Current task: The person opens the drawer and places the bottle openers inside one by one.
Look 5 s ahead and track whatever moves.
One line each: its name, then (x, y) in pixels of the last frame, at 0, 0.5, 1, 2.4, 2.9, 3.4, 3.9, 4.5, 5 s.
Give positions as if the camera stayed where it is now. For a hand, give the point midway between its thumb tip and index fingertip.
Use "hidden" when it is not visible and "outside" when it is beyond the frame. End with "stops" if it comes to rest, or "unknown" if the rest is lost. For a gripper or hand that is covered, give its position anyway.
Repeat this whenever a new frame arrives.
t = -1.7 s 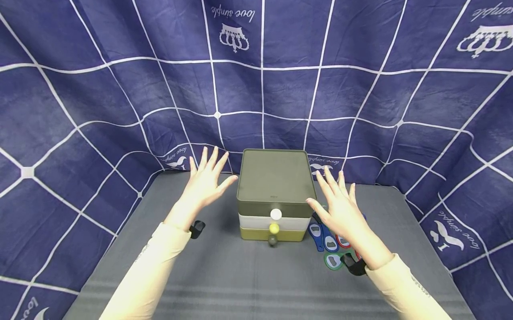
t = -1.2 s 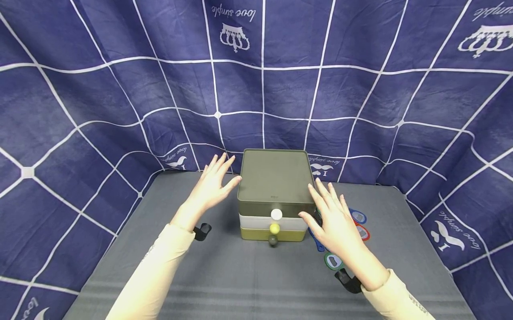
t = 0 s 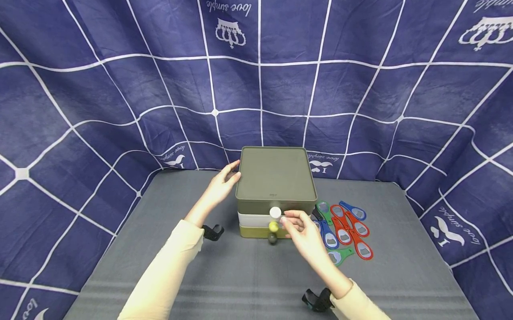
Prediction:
olive green drawer with white knob: (276, 208) (276, 208) (275, 208) (277, 228) stops
right hand: (280, 219) (275, 216) (275, 214) (276, 255) (284, 261) (322, 250) (334, 250) (337, 262) (337, 264)

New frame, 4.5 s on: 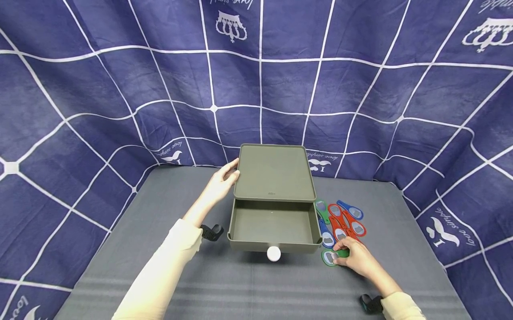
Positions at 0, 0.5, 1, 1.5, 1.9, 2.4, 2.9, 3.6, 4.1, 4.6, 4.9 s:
green bottle opener: (334, 256) (334, 258) (340, 250) (346, 206) (305, 205) (270, 226) (264, 234) stops
right hand: (334, 261) (334, 264) (343, 251) (348, 206) (306, 203) (267, 224) (260, 233) (272, 222) (329, 205) (353, 224) (362, 238)

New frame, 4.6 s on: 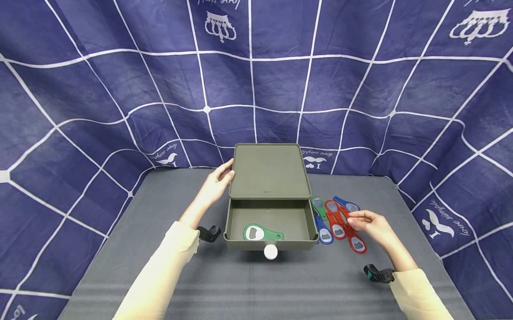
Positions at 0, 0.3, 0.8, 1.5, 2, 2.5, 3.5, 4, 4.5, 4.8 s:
red bottle opener: (355, 240) (355, 240) (354, 240) (353, 240) (357, 238) (348, 215) (295, 208) (284, 219) (281, 226) (280, 225)
right hand: (349, 220) (358, 233) (355, 241) (354, 243) (358, 236) (348, 211) (292, 204) (280, 216) (276, 224) (275, 224)

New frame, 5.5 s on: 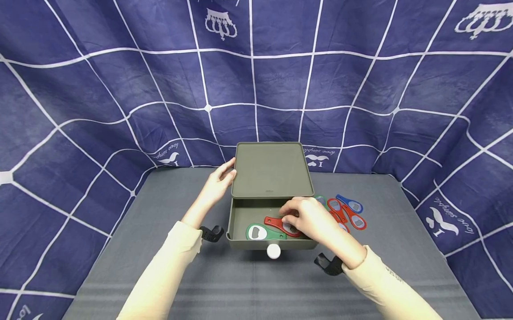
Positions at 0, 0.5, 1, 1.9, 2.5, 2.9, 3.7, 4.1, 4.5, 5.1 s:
red bottle opener: (339, 224) (339, 224) (339, 224) (339, 224) (337, 226) (336, 225) (340, 226) (343, 211) (335, 192) (302, 193)
right hand: (280, 219) (314, 196) (333, 203) (342, 229) (340, 230) (340, 230) (344, 226) (347, 209) (340, 190) (304, 189)

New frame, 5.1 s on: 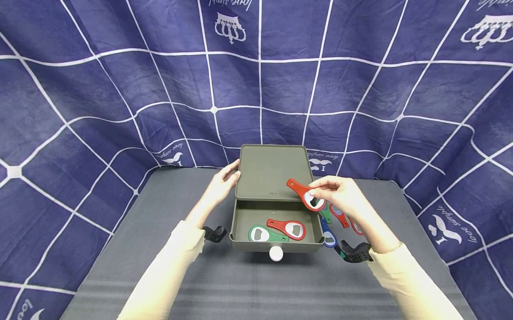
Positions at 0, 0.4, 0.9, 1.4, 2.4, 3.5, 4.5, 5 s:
red bottle opener: (307, 196) (286, 207) (271, 225) (266, 235) stops
right hand: (308, 192) (285, 205) (267, 224) (264, 234) (289, 208) (336, 221) (330, 236) (329, 236)

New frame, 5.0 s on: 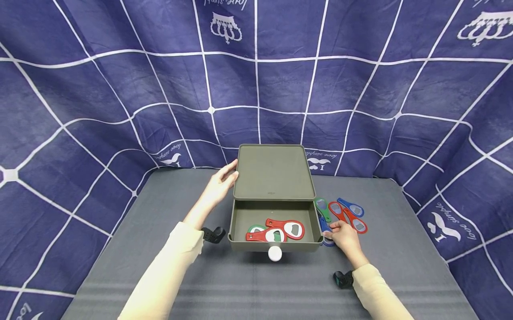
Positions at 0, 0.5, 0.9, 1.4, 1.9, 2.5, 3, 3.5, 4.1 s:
blue bottle opener: (325, 232) (326, 233) (327, 234) (337, 222) (342, 199) (312, 197) (289, 214) (277, 227) (276, 230)
right hand: (328, 235) (328, 237) (329, 236) (339, 223) (343, 199) (312, 195) (287, 213) (274, 225) (274, 228)

